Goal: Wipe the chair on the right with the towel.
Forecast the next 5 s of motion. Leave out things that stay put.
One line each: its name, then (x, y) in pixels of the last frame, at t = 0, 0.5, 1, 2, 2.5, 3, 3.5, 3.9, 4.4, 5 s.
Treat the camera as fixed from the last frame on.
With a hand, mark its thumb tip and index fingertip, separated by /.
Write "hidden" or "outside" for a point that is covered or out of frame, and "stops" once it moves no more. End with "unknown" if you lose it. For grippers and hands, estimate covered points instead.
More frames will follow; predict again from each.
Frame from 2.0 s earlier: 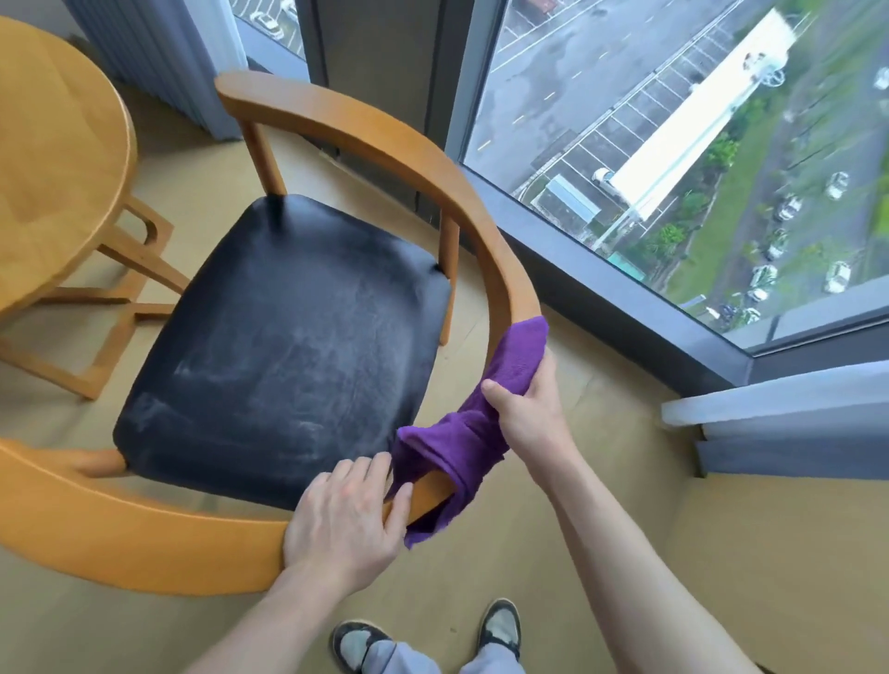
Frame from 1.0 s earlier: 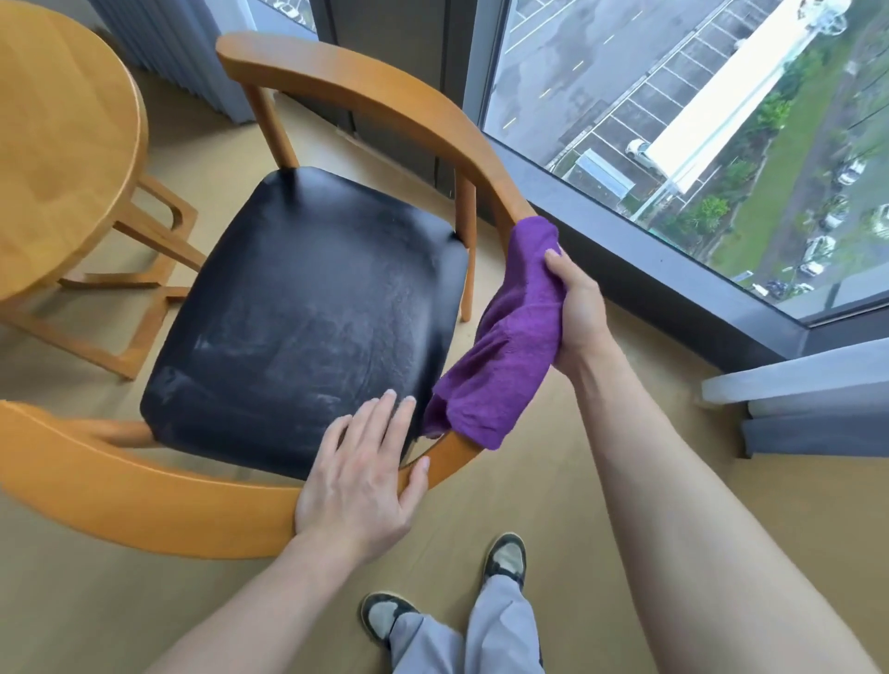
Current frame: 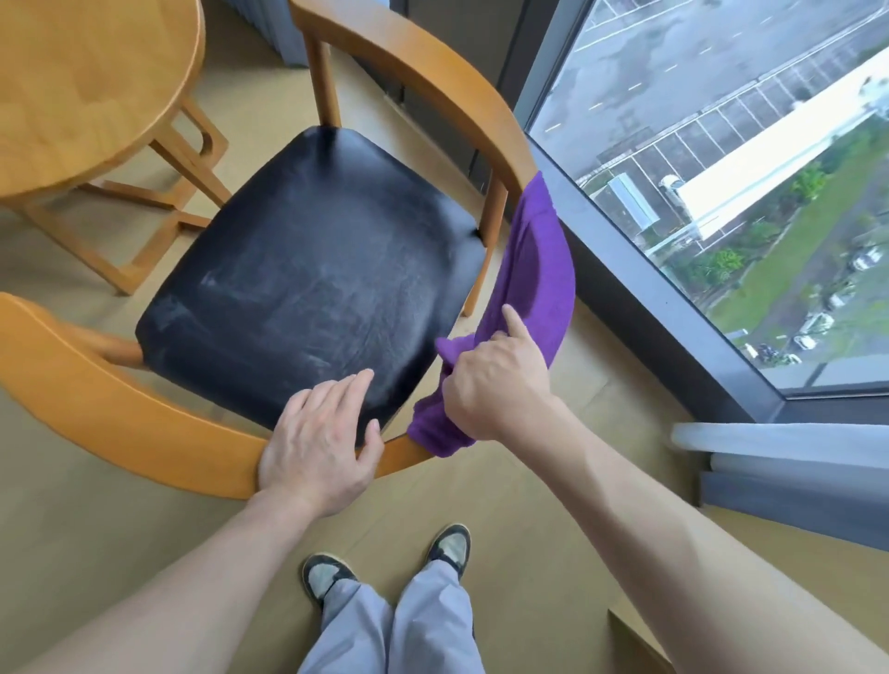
purple towel: (517, 306) (511, 300) (480, 358) (293, 457) (303, 450) (323, 457) (142, 389) (75, 362) (39, 372) (91, 360)
left hand: (372, 420)/(361, 379) (367, 420)/(361, 383) (369, 420)/(377, 381) (217, 416)/(250, 394) (141, 372)/(166, 365) (132, 377)/(152, 376) outside (9, 375)/(50, 320) outside (33, 324)/(52, 304)
right hand: (456, 368)/(467, 382) (502, 313)/(507, 331) (457, 383)/(480, 388) (265, 432)/(275, 437) (273, 438)/(292, 426) (286, 500)/(325, 432) (25, 402)/(130, 358) (50, 410)/(104, 337) outside (123, 404)/(160, 388)

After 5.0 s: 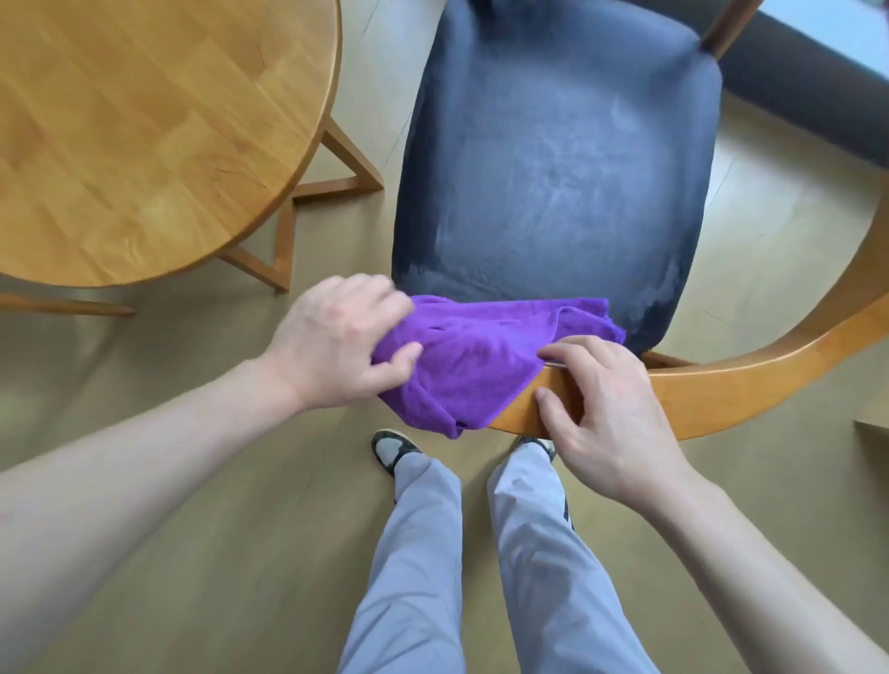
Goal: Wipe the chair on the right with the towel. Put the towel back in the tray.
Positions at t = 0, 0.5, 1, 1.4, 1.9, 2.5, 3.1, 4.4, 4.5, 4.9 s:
purple towel: (472, 356) (495, 365) (468, 353) (462, 353) (478, 361) (392, 603) hidden hidden hidden hidden
left hand: (417, 341)/(393, 315) (470, 415)/(461, 325) (589, 374)/(555, 370) (425, 354)/(411, 324) (427, 371)/(425, 361) (321, 514)/(283, 550) unknown
right hand: (541, 386)/(542, 360) (612, 342)/(609, 318) (632, 350)/(615, 332) (618, 336)/(612, 346) (528, 359)/(557, 406) (577, 549)/(565, 592) unknown

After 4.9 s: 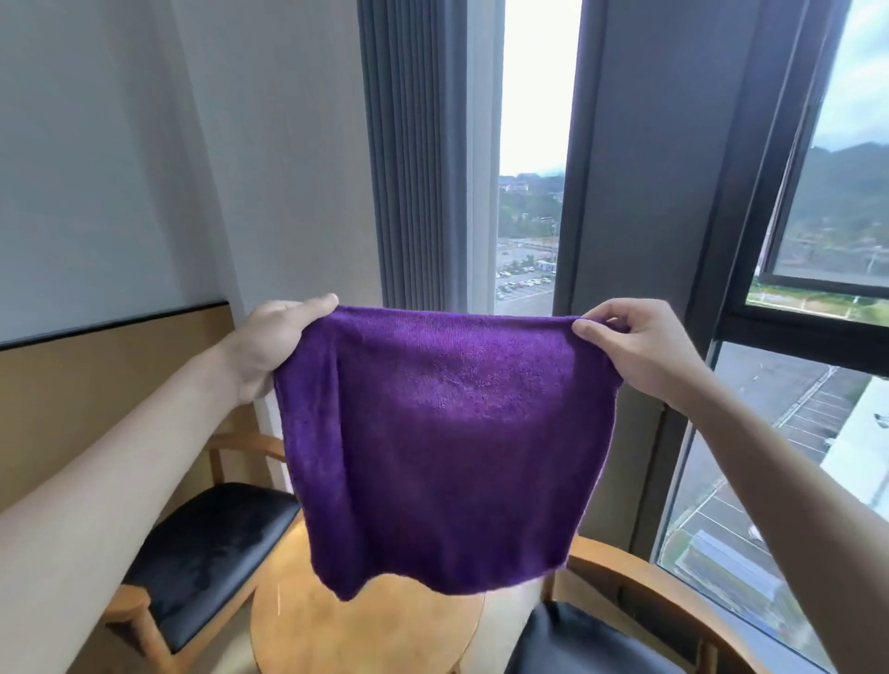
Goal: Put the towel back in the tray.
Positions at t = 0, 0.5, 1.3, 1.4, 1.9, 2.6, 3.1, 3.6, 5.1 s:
purple towel: (444, 445) (446, 436) (435, 451) (440, 400) (449, 513) (522, 607) hidden hidden hidden
left hand: (338, 300)/(347, 335) (431, 261)/(425, 292) (396, 336)/(411, 345) (402, 258)/(405, 266) (434, 446)/(441, 459) (510, 545)/(513, 531) unknown
right hand: (576, 320)/(577, 332) (498, 288)/(453, 285) (480, 352)/(497, 342) (485, 259)/(491, 256) (499, 447)/(499, 465) (588, 567)/(606, 575) unknown

